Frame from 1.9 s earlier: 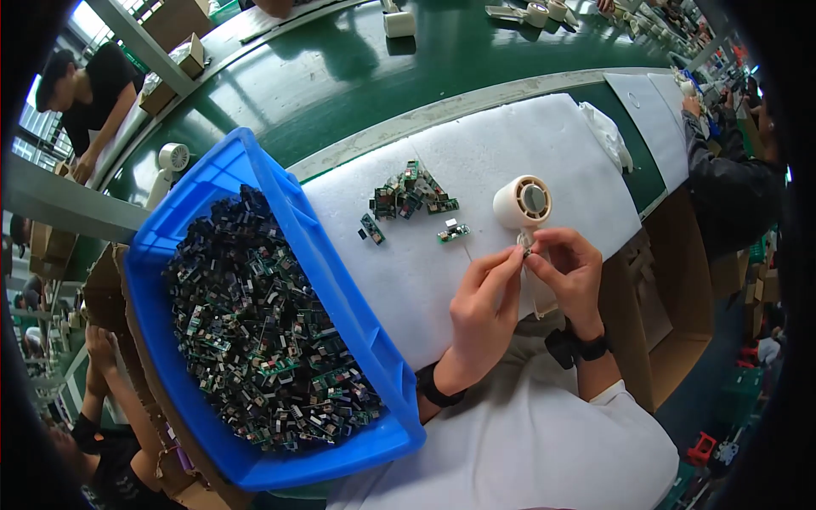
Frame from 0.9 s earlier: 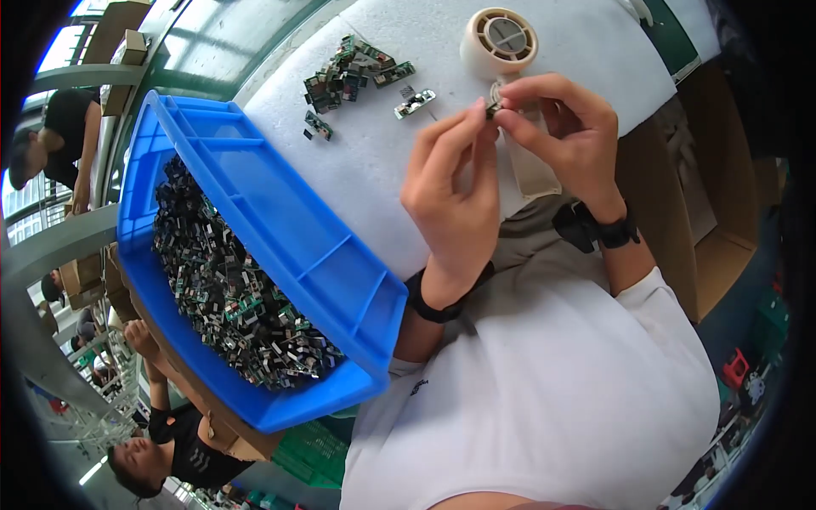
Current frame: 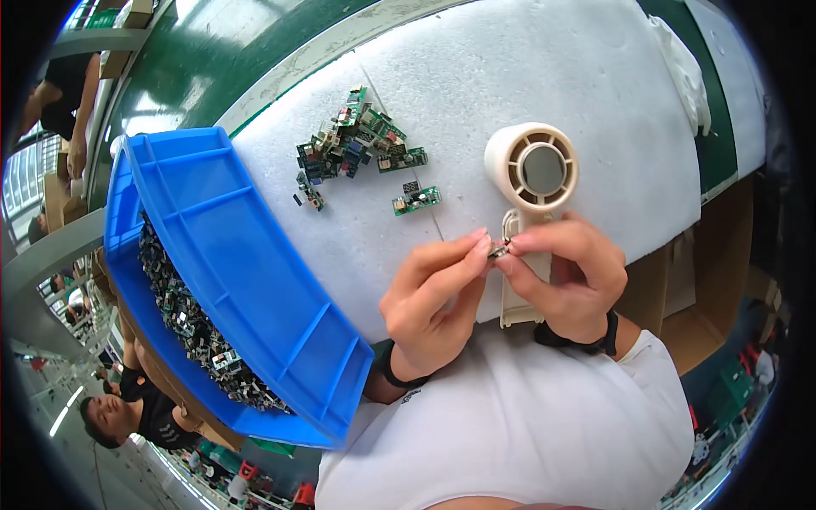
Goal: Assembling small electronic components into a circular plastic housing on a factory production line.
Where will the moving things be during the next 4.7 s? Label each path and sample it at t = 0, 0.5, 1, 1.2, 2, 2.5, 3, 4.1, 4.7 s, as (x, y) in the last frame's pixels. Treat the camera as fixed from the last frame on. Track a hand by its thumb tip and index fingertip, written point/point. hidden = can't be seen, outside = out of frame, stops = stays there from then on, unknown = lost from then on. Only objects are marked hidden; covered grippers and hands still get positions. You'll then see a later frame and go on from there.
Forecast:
cream handheld fan housing: (530, 204) (529, 192) (527, 192) (529, 190) (517, 172) (556, 192) outside outside outside
small green circuit board: (497, 252) (499, 241) (498, 237) (498, 239) (489, 226) (489, 243) outside outside outside
small green circuit board: (416, 199) (416, 199) (416, 199) (416, 199) (416, 199) (416, 199) (416, 199) (452, 219) hidden
left hand: (477, 261)/(482, 239) (483, 265)/(490, 243) (482, 268)/(493, 245) (487, 271)/(495, 248) (490, 271)/(495, 243) (476, 254)/(473, 226) (468, 234)/(452, 201) (479, 228)/(484, 205) (483, 240)/(487, 218)
right hand: (506, 259)/(522, 240) (509, 260)/(522, 237) (509, 263)/(522, 233) (497, 268)/(519, 228) (503, 260)/(522, 240) (558, 211)/(565, 163) (536, 2)/outside outside outside

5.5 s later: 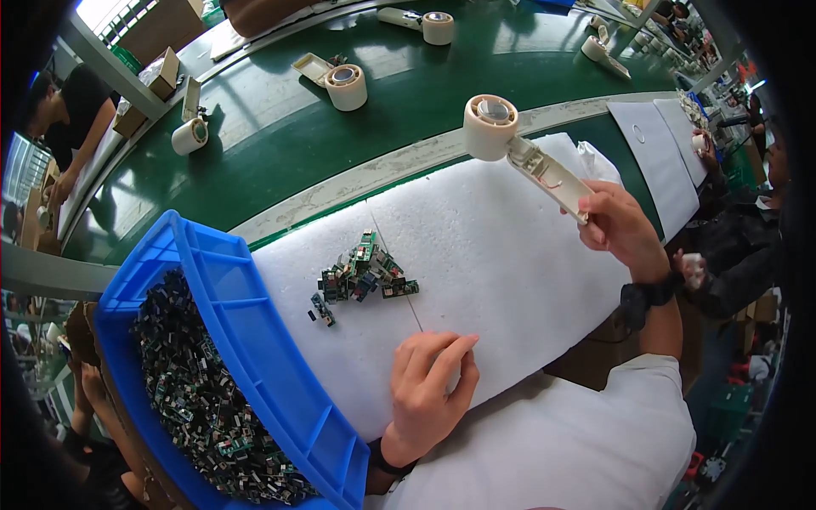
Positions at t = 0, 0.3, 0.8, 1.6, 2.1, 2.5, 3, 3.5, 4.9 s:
cream handheld fan housing: (514, 148) (509, 246) (507, 259) (502, 255) (502, 258) (493, 306) (497, 305) (508, 304) (514, 307)
small green circuit board: hidden (460, 340) (465, 348) (479, 362) (474, 363) (470, 363) (464, 363) (465, 380) (457, 370)
left hand: (459, 354)/(469, 341) (457, 358)/(461, 349) (454, 361)/(463, 340) (468, 374)/(489, 358) (487, 387)/(506, 369) (460, 392)/(471, 375) (474, 380)/(463, 347) (470, 372)/(470, 356) (463, 362)/(466, 350)
right hand: (581, 198)/(564, 212) (540, 320)/(544, 318) (497, 309)/(478, 293) (509, 295)/(479, 290) (501, 305)/(487, 294) (485, 355)/(472, 344) (488, 357)/(486, 347) (490, 347)/(479, 333) (490, 349)/(490, 339)

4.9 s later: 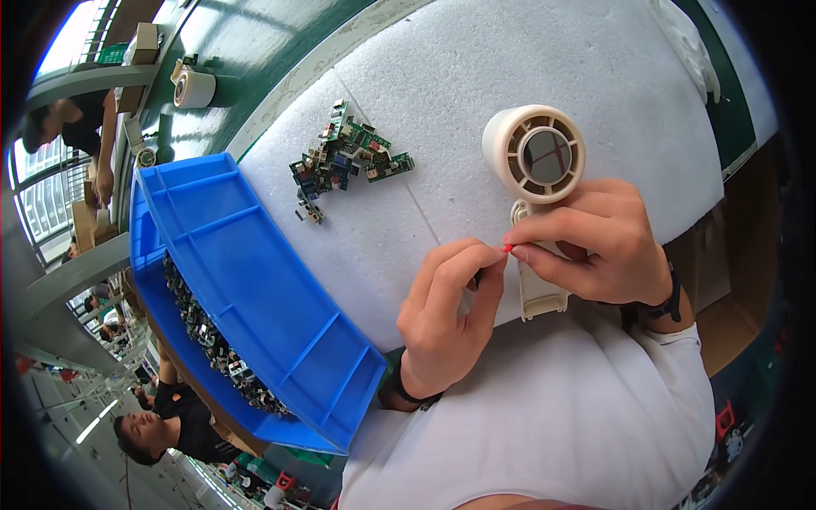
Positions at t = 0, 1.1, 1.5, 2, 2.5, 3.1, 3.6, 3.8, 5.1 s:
small green circuit board: (478, 275) (465, 287) (460, 291) (468, 244) (501, 246) (499, 248) (490, 249) (488, 251) (499, 236)
left hand: (493, 263)/(491, 249) (489, 276)/(506, 250) (477, 278)/(468, 249) (475, 248)/(464, 211) (490, 258)/(489, 229) (484, 259)/(492, 237) (475, 255)/(481, 238) (474, 255)/(482, 236) (481, 255)/(481, 225)
right hand: (527, 249)/(524, 236) (529, 246)/(524, 236) (527, 246)/(517, 235) (526, 246)/(517, 237) (536, 247)/(532, 238) (535, 242)/(530, 237) (522, 250)/(523, 243) (515, 253)/(517, 244) (532, 274)/(519, 264)

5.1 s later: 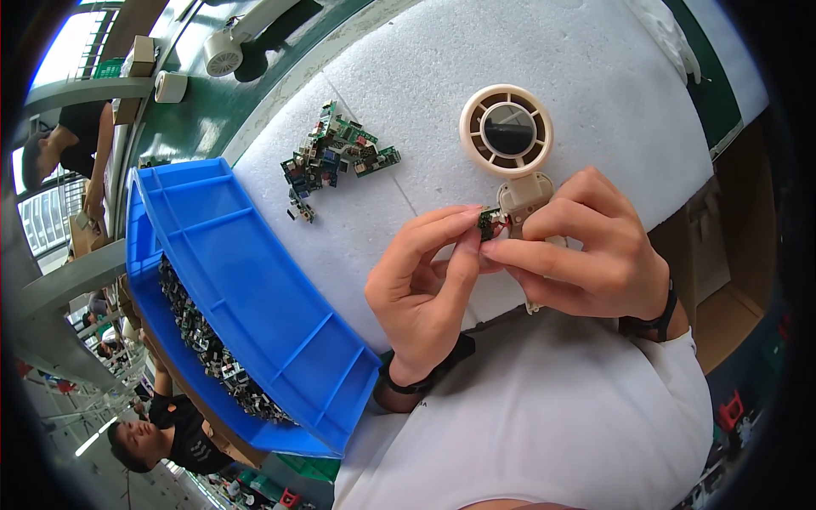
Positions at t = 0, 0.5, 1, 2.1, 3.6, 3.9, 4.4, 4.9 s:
cream handheld fan housing: (518, 176) (518, 180) (514, 181) (521, 184) (519, 179) (516, 175) (502, 201) (505, 208)
small green circuit board: (490, 224) (481, 217) (482, 218) (494, 223) (517, 236) (517, 223) (472, 232) (460, 265)
left hand: (473, 246)/(471, 214) (472, 238)/(465, 202) (464, 238)/(450, 204) (475, 244)/(477, 204) (499, 256)/(510, 230) (505, 247)/(517, 220) (465, 214)/(437, 178) (418, 199)/(337, 176)
right hand: (526, 262)/(511, 250) (525, 257)/(520, 248) (520, 253)/(528, 253) (533, 260)/(529, 251) (531, 244)/(527, 231) (533, 231)/(532, 219) (510, 198)/(513, 189) (539, 197)/(525, 148)

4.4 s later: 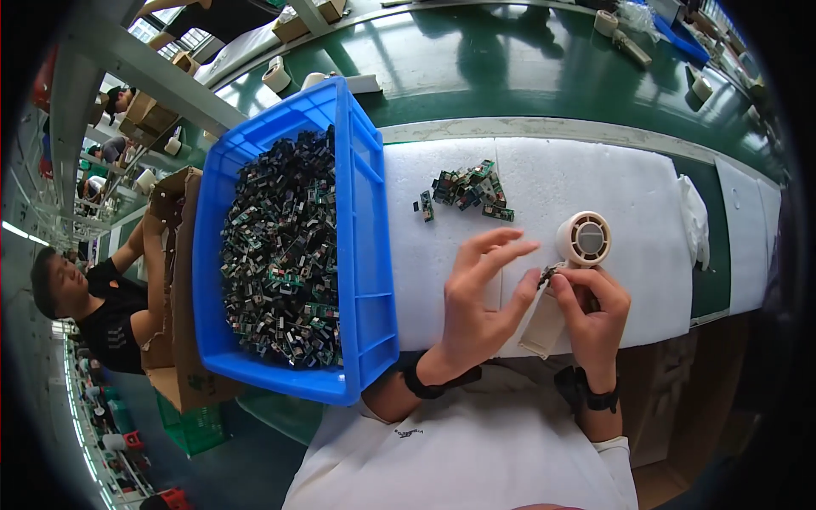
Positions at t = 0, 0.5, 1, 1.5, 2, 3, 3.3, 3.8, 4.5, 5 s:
cream handheld fan housing: (571, 265) (575, 266) (581, 130) (498, 54) stops
small green circuit board: (547, 275) (534, 289) (563, 112) (488, 37) stops
cream handheld fan housing: (700, 85) (700, 85) (700, 85) (692, 83) (685, 81) (625, 132) (601, 215) (602, 220) (603, 226) (569, 288)
small green circuit board: (425, 205) (425, 205) (425, 205) (442, 217) (442, 224) (448, 246) (459, 251) (475, 251) (498, 251) (527, 270)
left hand: (531, 275)/(532, 242) (499, 254)/(467, 205) (495, 266)/(463, 213) (492, 275)/(469, 233) (476, 275)/(458, 241) (458, 266)/(442, 239) (460, 266)/(458, 232) (476, 273)/(490, 254) (488, 283)/(504, 264) (515, 298)/(524, 276)
right hand: (558, 281)/(562, 277) (575, 288)/(583, 254) (593, 125)/(580, 110) (596, 54)/(598, 57) (674, 76)/(698, 67) (642, 143)/(622, 99) (632, 211)/(599, 185) (591, 251)/(580, 223) (595, 263)/(580, 243) (549, 307)/(546, 286)

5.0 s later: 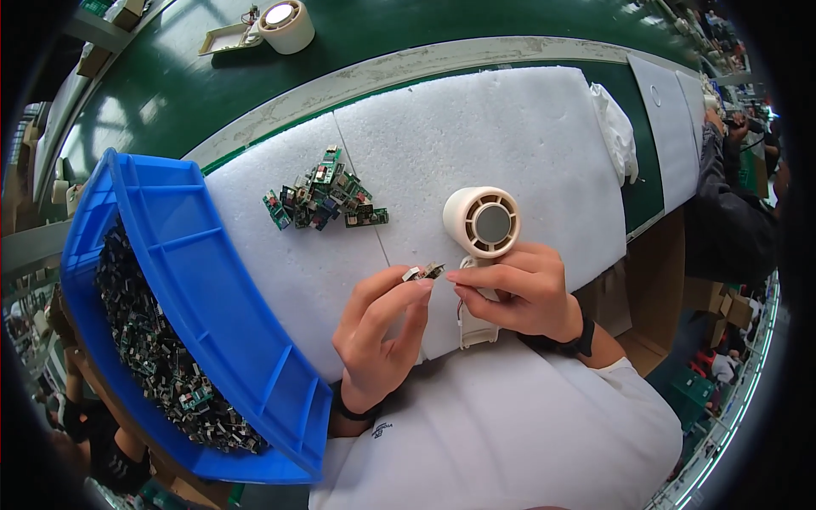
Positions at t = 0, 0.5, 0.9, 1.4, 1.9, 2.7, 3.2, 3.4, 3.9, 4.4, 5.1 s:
cream handheld fan housing: (481, 251) (478, 254) (477, 249) (473, 248) (468, 244) (457, 246) (438, 249) (442, 250) (442, 255) stops
small green circuit board: (425, 273) (440, 278) (447, 278) (429, 278) (430, 284) (423, 297) (436, 279) (436, 273) (439, 268) (442, 271) (447, 275)
left hand: (422, 296)/(423, 281) (432, 295)/(434, 280) (425, 288)/(434, 269) (424, 291)/(422, 265) (421, 295)/(420, 270) (413, 305)/(414, 287) (418, 292)/(424, 274) (420, 289)/(417, 265) (426, 286)/(427, 260) unknown
right hand: (464, 291)/(453, 279) (472, 283)/(461, 278) (469, 282)/(460, 278) (458, 284)/(454, 273) (451, 286)/(450, 271) (437, 305)/(434, 285) (444, 297)/(438, 273) (460, 284)/(449, 264) (452, 321)/(435, 313) (473, 271)/(466, 260) (468, 276)/(462, 263)

